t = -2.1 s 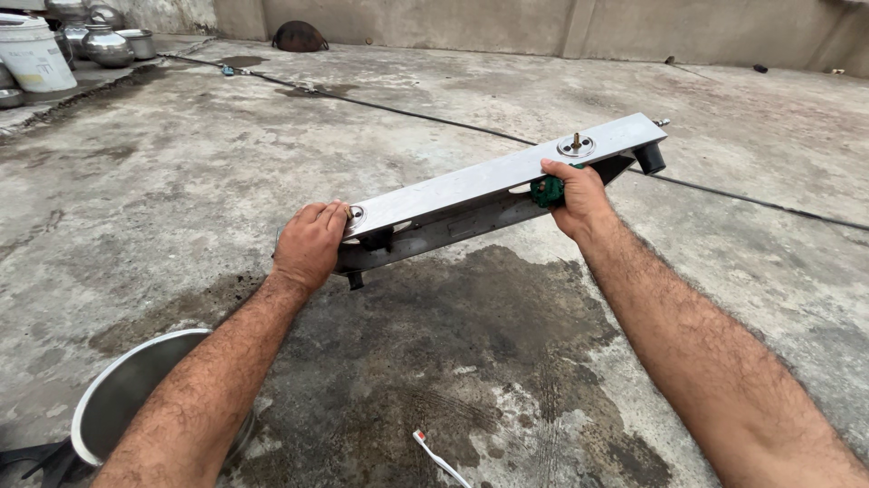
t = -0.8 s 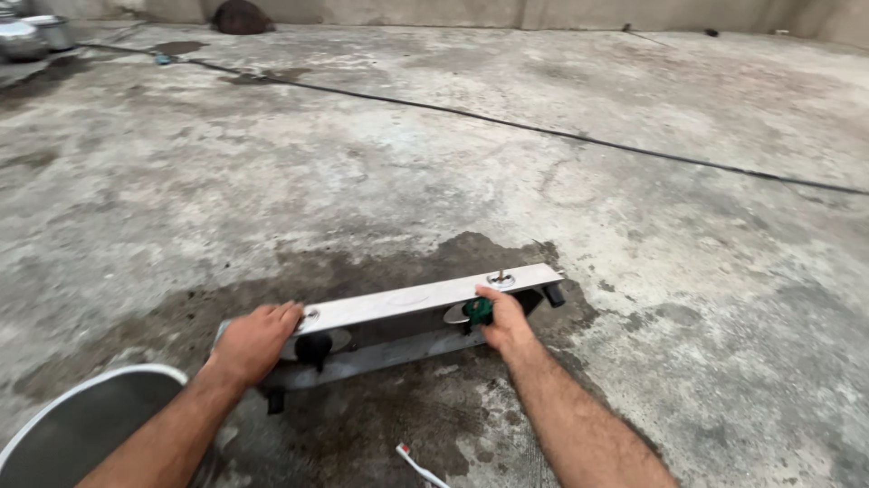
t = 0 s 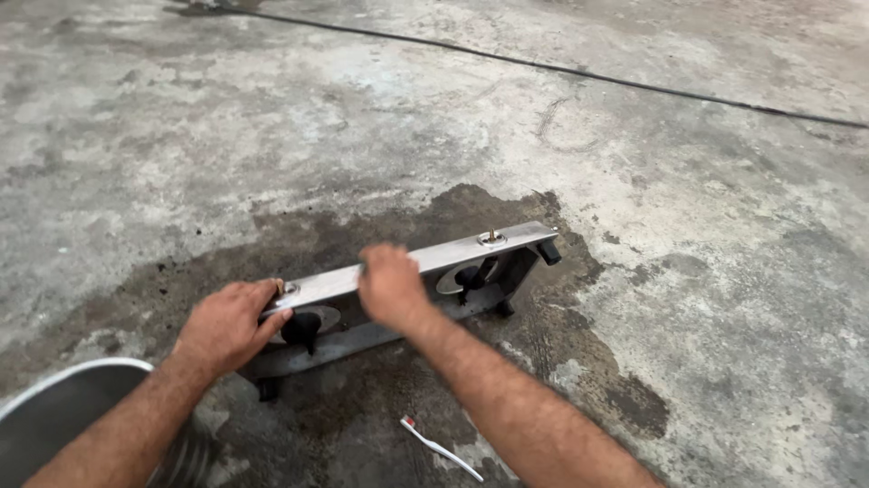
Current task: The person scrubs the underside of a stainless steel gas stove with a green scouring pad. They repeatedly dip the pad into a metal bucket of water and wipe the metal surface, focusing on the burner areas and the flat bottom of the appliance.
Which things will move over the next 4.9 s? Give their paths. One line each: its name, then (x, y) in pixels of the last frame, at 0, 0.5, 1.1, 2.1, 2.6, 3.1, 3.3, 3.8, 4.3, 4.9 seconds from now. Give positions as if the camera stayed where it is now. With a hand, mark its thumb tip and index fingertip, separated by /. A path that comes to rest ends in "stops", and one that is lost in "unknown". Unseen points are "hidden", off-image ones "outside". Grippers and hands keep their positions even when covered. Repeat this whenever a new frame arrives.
stainless steel gas stove: (380, 305) (391, 293) (355, 298) (403, 283) (382, 279) (385, 276) stops
green scouring pad: (367, 268) (359, 261) (389, 241) (302, 355) hidden hidden hidden (343, 353) (372, 336) (404, 319)
left hand: (288, 314)/(276, 286) (289, 309)/(282, 277) (241, 317)/(232, 291) (266, 297)/(265, 281) (263, 292)/(262, 281) (258, 295)/(260, 281) stops
right hand: (365, 268)/(371, 250) (378, 267)/(379, 251) (378, 253)/(393, 242) (303, 358)/(315, 344) (283, 379)/(274, 371) (301, 380)/(292, 377) (315, 379)/(304, 366) (352, 352)/(343, 346) (302, 379)/(292, 375) (403, 339)/(399, 331)

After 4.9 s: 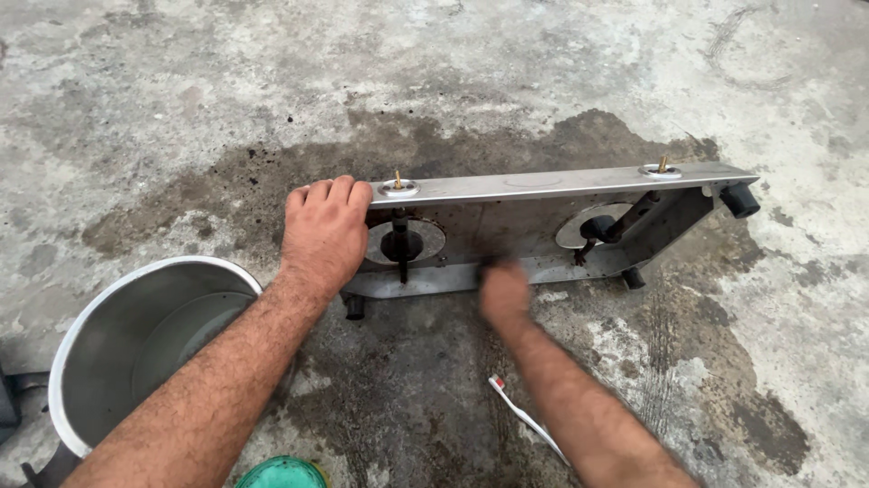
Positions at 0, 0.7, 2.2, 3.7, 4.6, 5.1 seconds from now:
stainless steel gas stove: (509, 228) (505, 221) (507, 218) (498, 214) (529, 232) (418, 196)
green scouring pad: (489, 266) (504, 266) hidden (433, 271) (472, 227) (363, 167)
left hand: (352, 217)/(360, 195) (433, 211)/(439, 142) (431, 227)/(455, 176) (442, 195)/(460, 165) (477, 190)/(491, 165) (270, 108)/(290, 81)
right hand: (484, 287)/(481, 278) (462, 281)/(482, 271) (576, 267)/(600, 242) (446, 279)/(437, 269) (486, 203)/(485, 205) (371, 163)/(374, 154)

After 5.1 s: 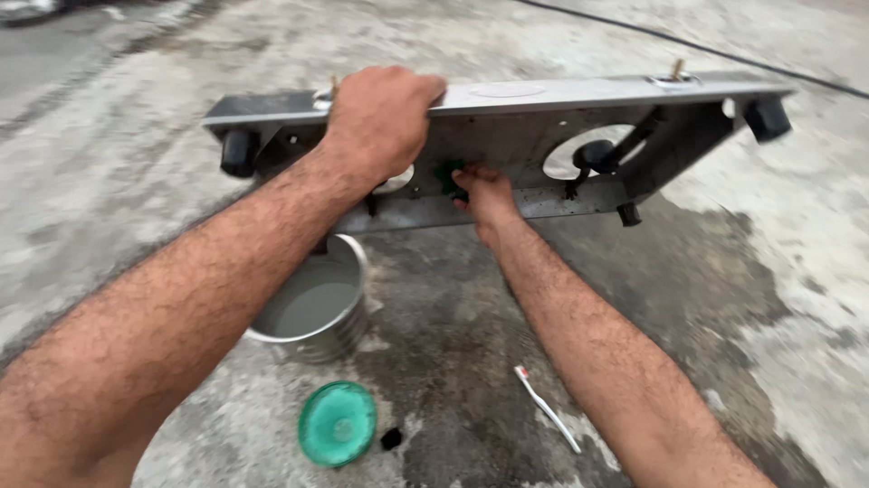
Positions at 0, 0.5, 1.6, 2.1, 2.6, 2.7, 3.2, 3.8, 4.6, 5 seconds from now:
stainless steel gas stove: (489, 152) (318, 194) (318, 198) (317, 204) (310, 202) (313, 201) (316, 201) (315, 201) (318, 198) (324, 194)
green scouring pad: (451, 178) (330, 219) (315, 266) (358, 278) (330, 257) (328, 255) (340, 226) (382, 241) (375, 239) (281, 292)
left hand: (417, 110)/(428, 99) (228, 156)/(241, 131) (290, 151)/(256, 153) (290, 149)/(257, 149) (288, 144)/(250, 148) (289, 145)/(250, 150) (294, 145)/(253, 149) (287, 139)/(264, 142) (292, 139)/(267, 143) (298, 139)/(273, 144)
right hand: (457, 173)/(459, 170) (338, 224)/(336, 208) (326, 274)/(318, 272) (347, 257)/(350, 257) (318, 222)/(333, 255) (316, 225)/(329, 254) (316, 211)/(330, 245) (380, 253)/(388, 225) (374, 247)/(375, 245) (300, 283)/(289, 279)

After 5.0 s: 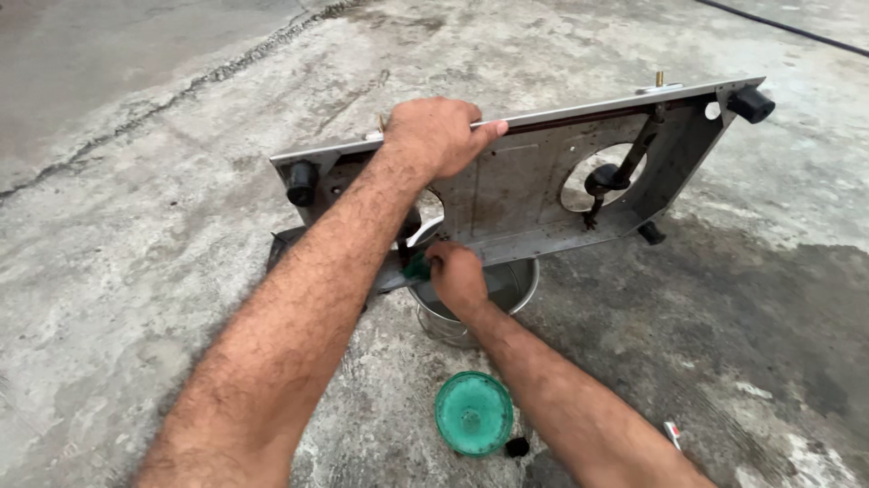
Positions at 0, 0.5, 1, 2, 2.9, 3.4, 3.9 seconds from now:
stainless steel gas stove: (505, 187) (510, 189) (514, 185) (498, 200) (504, 202) (490, 205) (496, 200)
green scouring pad: (418, 267) hidden hidden hidden (490, 246) (507, 251) (573, 237)
left hand: (503, 126)/(466, 124) (508, 126)/(470, 130) (510, 125)/(472, 127) (495, 139)/(465, 133) (495, 140)/(469, 128) (507, 152)/(474, 114) (529, 147)/(520, 122)
right hand: (438, 263)/(428, 256) (359, 275)/(359, 253) (332, 300)/(327, 276) (309, 305)/(328, 283) (471, 271)/(478, 272) (492, 286)/(513, 266) (545, 253)/(583, 259)

